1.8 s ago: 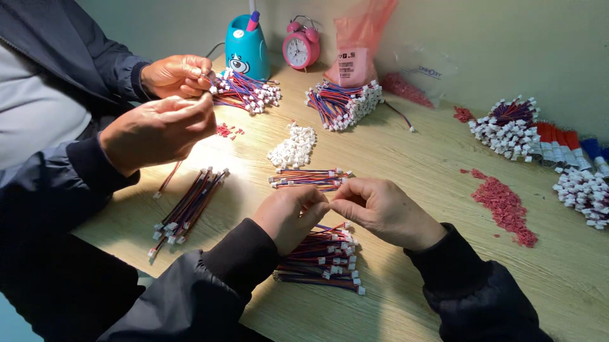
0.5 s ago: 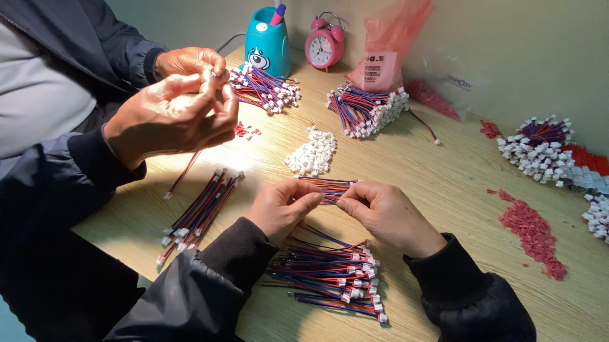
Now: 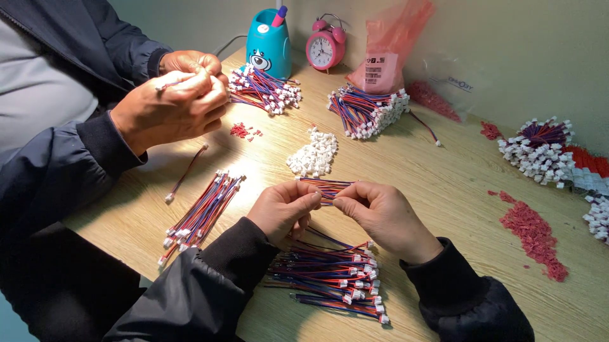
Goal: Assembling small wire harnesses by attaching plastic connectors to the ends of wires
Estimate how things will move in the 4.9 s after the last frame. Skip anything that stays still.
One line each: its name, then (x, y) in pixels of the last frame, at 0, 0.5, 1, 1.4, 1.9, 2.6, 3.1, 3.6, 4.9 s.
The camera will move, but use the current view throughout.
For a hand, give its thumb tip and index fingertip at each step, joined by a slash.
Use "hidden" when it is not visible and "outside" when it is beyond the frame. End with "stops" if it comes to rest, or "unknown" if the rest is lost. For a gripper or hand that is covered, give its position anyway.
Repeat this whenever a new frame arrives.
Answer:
red, blue and black wire harness: (328, 199) (325, 200) (325, 194) (325, 194) (326, 195) (326, 194) (325, 196) (327, 196) (346, 195)
left hand: (319, 196)/(318, 195) (321, 195)/(317, 195) (317, 189)/(317, 191) (318, 191)/(318, 189) (317, 193)/(317, 189) (315, 186)/(318, 186) (316, 190)/(316, 192) (314, 187)/(317, 190) (317, 167)/(318, 164)
right hand: (336, 201)/(333, 203) (333, 203)/(331, 202) (330, 195)/(329, 200) (331, 196)/(331, 203) (336, 197)/(335, 202) (335, 195)/(337, 202) (335, 199)/(335, 203) (335, 199)/(336, 203) (351, 192)/(349, 193)

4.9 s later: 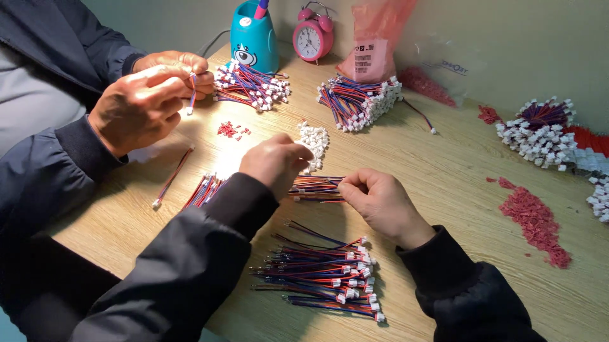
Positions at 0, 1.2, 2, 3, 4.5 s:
red, blue and black wire harness: (337, 191) (326, 200) (327, 202) (323, 202) (320, 197)
left hand: (306, 163)/(307, 160) (306, 197)/(310, 186) (308, 202)/(311, 194) (311, 203)/(312, 195) (307, 193)/(311, 187)
right hand: (341, 187)/(340, 188) (333, 206)/(330, 209) (331, 205)/(331, 209) (329, 206)/(327, 210) (321, 198)/(323, 200)

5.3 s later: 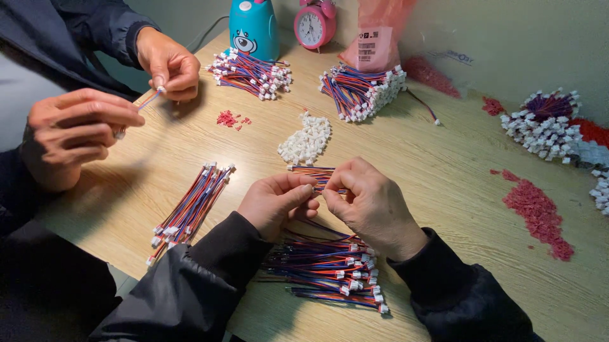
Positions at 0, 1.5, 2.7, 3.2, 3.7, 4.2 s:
small bunch of wire harnesses: (315, 175) (318, 183) (209, 195) (228, 188) stops
left hand: (312, 188)/(315, 182) (141, 59)/(157, 45) unknown
right hand: (324, 193)/(329, 196) (341, 191)/(342, 185) (224, 193)/(231, 187) (370, 234)/(360, 231) (365, 240)/(362, 237) (372, 237)/(370, 234)

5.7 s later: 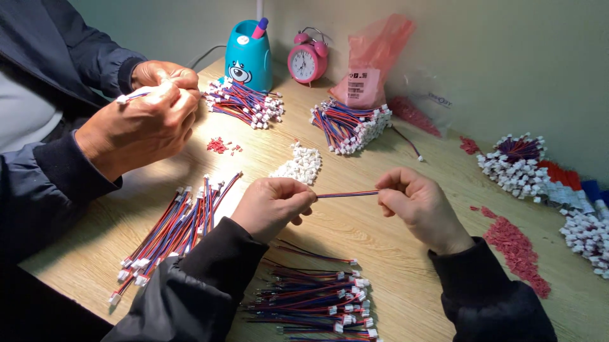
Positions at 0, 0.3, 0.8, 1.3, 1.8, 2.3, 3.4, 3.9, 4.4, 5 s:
red, blue and black wire harness: (347, 194) (336, 198) (323, 195) (321, 193) (320, 191) (321, 196) (326, 198) stops
small white plastic connector: hidden hidden hidden hidden hidden hidden (302, 190) (306, 187) (313, 191) (315, 194)
left hand: (313, 200)/(318, 200) (312, 200)/(315, 200) (312, 200)/(314, 196) (312, 192)/(313, 189) (310, 185)/(312, 188) (311, 190)/(315, 190) (298, 200)/(297, 192) (303, 189)/(304, 185) (313, 200)/(313, 188) (316, 195)/(314, 193)
right hand: (378, 197)/(374, 190) (354, 192)/(350, 179) (333, 189)/(333, 196) (326, 196)/(326, 200) (324, 188)/(325, 198) (325, 198)/(323, 201) (329, 199)/(328, 203) stops

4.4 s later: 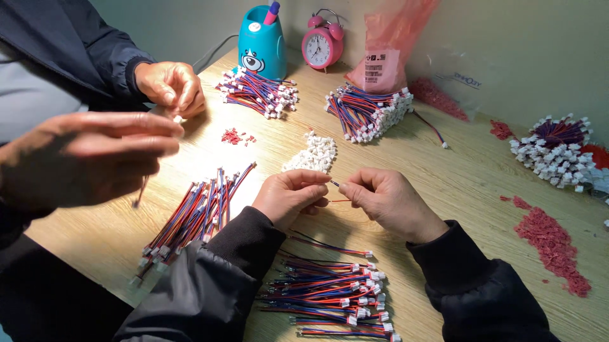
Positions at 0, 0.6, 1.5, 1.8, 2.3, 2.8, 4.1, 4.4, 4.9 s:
right hand: (345, 189)/(344, 195) (343, 190)/(344, 195) (345, 188)/(346, 191) (345, 188)/(346, 191) (345, 189)/(346, 193) (343, 191)/(344, 195) (338, 192)/(339, 198) (333, 194)/(332, 192) (338, 187)/(342, 189)

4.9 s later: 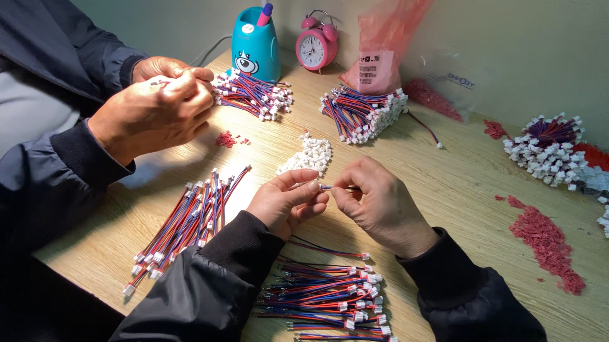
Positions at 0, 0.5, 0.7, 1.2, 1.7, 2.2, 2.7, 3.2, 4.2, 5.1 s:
red, blue and black wire harness: (341, 190) (341, 191) (339, 191) (367, 198) (366, 196) (366, 196) (366, 196) (366, 196) hidden hidden
small white plastic connector: (318, 187) (322, 188) (323, 187) (352, 187) stops
red, blue and black wire harness: (330, 251) (330, 251) (330, 251) (330, 251) (350, 231) (350, 208) (353, 203) (341, 207) (339, 192) (348, 203)
left hand: (317, 185)/(316, 176) (318, 184)/(316, 177) (320, 187)/(317, 179) (304, 172)/(305, 161) (347, 218)/(344, 200) (344, 210)/(345, 209) (326, 203)/(328, 206) (333, 208)/(334, 209) (330, 194)/(327, 196) (290, 190)/(298, 183)
right hand: (334, 190)/(338, 192) (334, 186)/(339, 193) (331, 188)/(336, 193) (363, 211)/(361, 205) (357, 241)/(374, 240) (356, 209)/(353, 201) (379, 198)/(375, 190) (344, 210)/(344, 217) (352, 191)/(350, 197) (350, 203)/(349, 207)

